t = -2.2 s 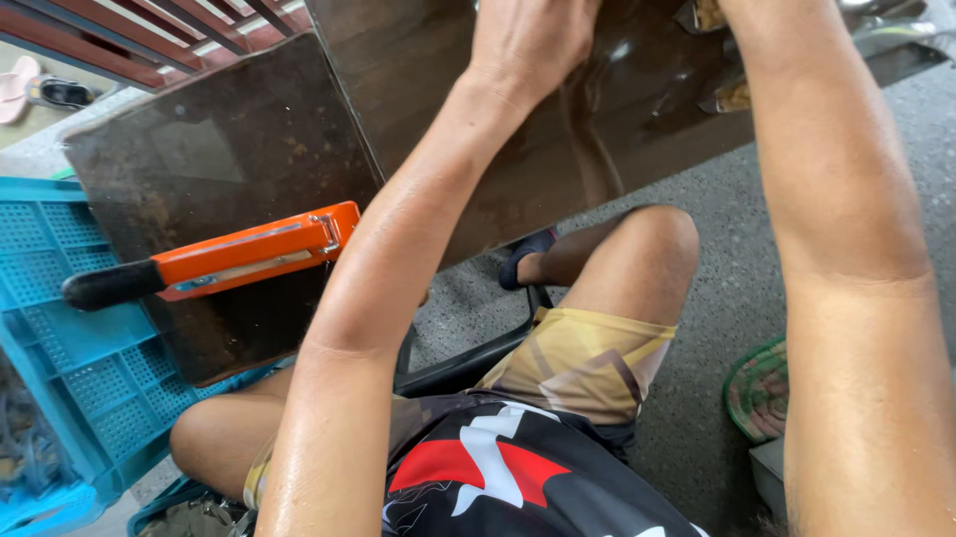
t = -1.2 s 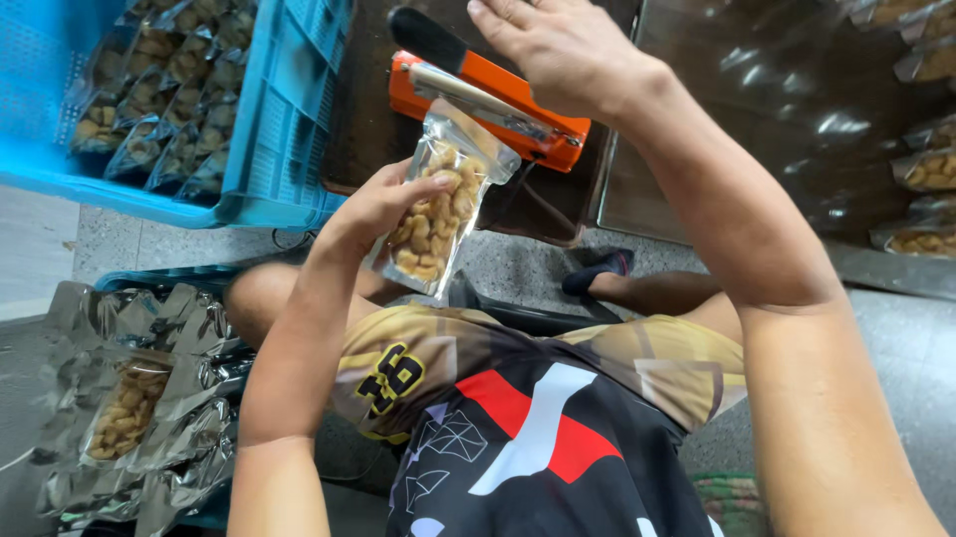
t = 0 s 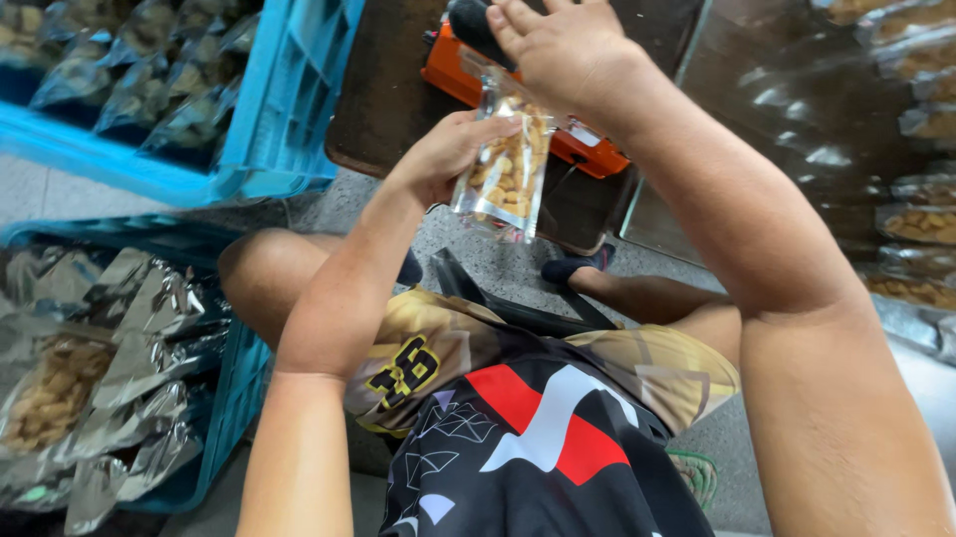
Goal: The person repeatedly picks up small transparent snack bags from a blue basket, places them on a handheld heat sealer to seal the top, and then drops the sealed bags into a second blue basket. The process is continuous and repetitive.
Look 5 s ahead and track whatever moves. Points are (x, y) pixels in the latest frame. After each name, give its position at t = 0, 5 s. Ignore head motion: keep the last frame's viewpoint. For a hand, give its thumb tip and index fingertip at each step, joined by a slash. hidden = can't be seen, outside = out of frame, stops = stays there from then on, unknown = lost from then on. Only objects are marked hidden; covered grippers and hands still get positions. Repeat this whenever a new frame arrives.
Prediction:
orange heat sealer with black handle: (523, 107) (554, 66)
left hand: (519, 120)/(529, 135) (596, 182)/(608, 117)
right hand: (534, 85)/(488, 6) (666, 76)/(654, 63)

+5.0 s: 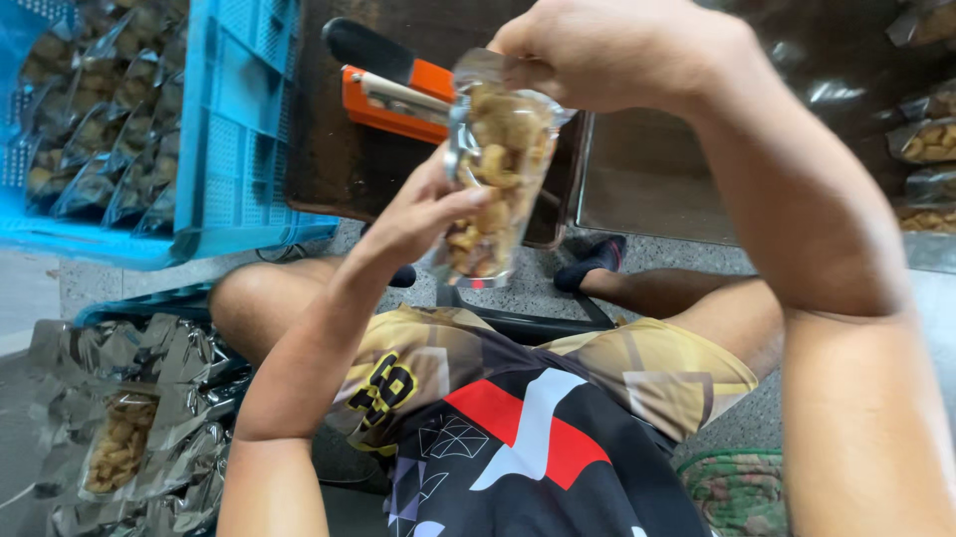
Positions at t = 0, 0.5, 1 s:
clear snack bag: (496, 176) (396, 169) (414, 165)
left hand: (486, 195)/(498, 132) (370, 154)/(397, 156) (388, 139)/(418, 143)
right hand: (525, 88)/(517, 78) (398, 53)/(345, 19) (398, 73)/(352, 30)

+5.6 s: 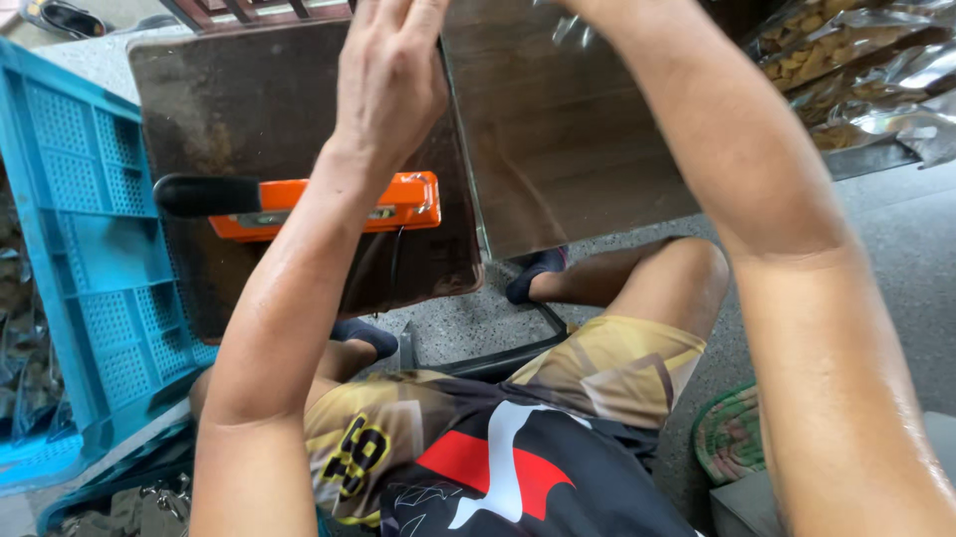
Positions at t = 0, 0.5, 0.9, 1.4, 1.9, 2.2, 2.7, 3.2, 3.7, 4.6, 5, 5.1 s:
orange heat sealer with black handle: (321, 206) (321, 206) (321, 206) (321, 206) (319, 216) (319, 216) (326, 217) (326, 214) (325, 206) (296, 220) stops
clear snack bag: hidden hidden (457, 132) (302, 312) (302, 292) (302, 290) (312, 287) (314, 289) (308, 297) outside outside outside
left hand: (417, 38)/outside (492, 36)/outside (470, 194)/(404, 72) (278, 300)/(302, 278) (272, 271)/(307, 264) (271, 269)/(309, 264) (277, 273)/(313, 260) (281, 276)/(314, 260) (275, 287)/(310, 270) outside outside outside

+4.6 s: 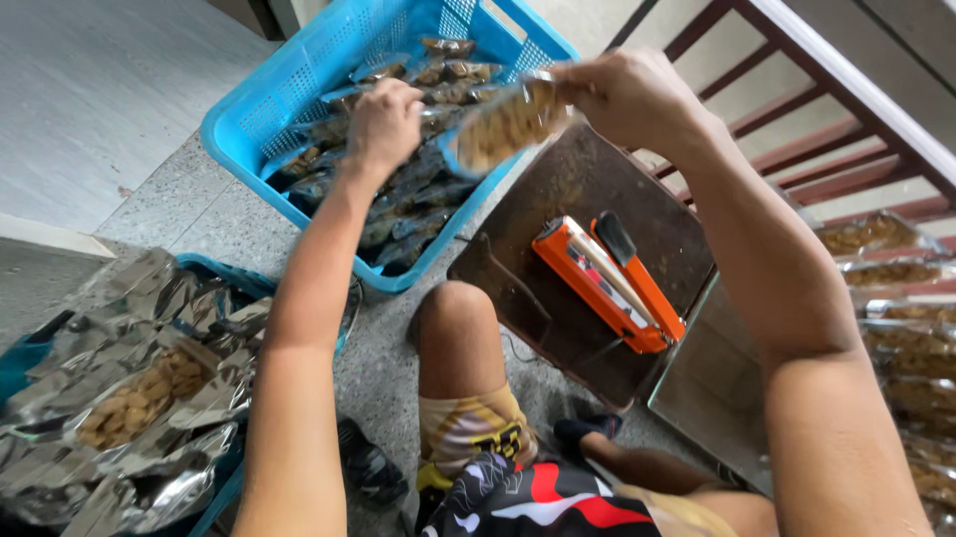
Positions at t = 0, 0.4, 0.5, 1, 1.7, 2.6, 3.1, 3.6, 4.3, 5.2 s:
clear snack bag: (508, 125) outside outside (399, 14) hidden hidden hidden hidden hidden hidden
clear snack bag: (916, 303) (916, 303) (916, 303) (916, 303) (916, 303) (916, 303) (823, 305) (705, 307) (573, 303) (586, 311)
left hand: (427, 110)/(425, 100) (389, 91)/(381, 67) (391, 90)/(386, 81) (403, 74)/(384, 87) (417, 78)/(404, 56) (819, 258)/(840, 239) (770, 251)/(796, 223) (708, 321)/(729, 257) (586, 287)/(587, 296) (601, 291)/(596, 302)
right hand: (568, 92)/(549, 78) outside outside outside (421, 60)/(406, 12) unknown

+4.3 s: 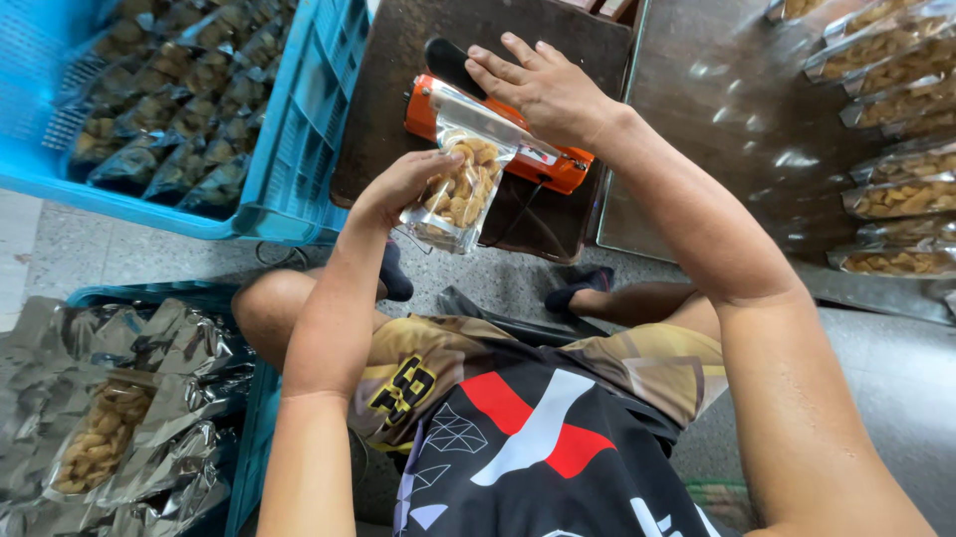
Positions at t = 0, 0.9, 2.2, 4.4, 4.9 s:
orange heat sealer with black handle: (500, 131) (496, 135) (509, 96) stops
left hand: (460, 156)/(475, 164) (474, 152)/(486, 165) (437, 184)/(461, 166) outside (747, 1)/outside
right hand: (515, 101)/(472, 62) (481, 116)/(454, 77) (538, 90)/(510, 55) outside (723, 47)/outside

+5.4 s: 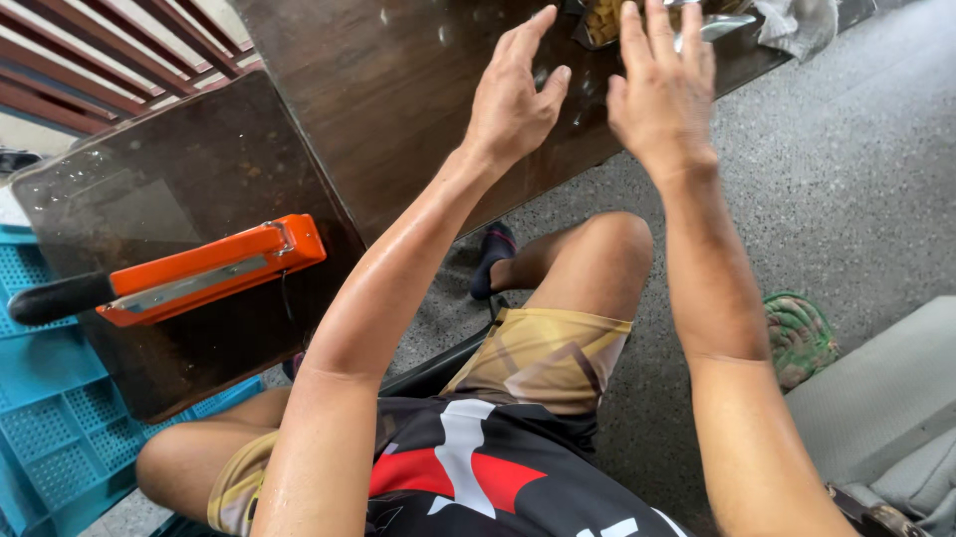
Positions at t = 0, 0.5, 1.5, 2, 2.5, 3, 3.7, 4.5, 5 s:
orange heat sealer with black handle: (209, 272) (209, 272) (208, 317) (221, 311) (207, 321) (201, 327) (109, 384) stops
clear snack bag: (620, 21) (573, 149) (215, 378) (212, 383) (211, 385) (213, 385) (179, 425) hidden hidden
left hand: (564, 73)/(546, 10) (547, 179)/(526, 80) (185, 381)/(219, 356) (177, 383)/(214, 352) (174, 384)/(210, 353) (180, 386)/(211, 356) (120, 475)/(156, 416) outside outside
right hand: (622, 82)/(635, 9) (603, 96)/(590, 97) (207, 289)/(126, 309) (206, 299)/(138, 305) (184, 304)/(140, 301) (201, 311)/(136, 308) (150, 323)/(126, 292) unknown

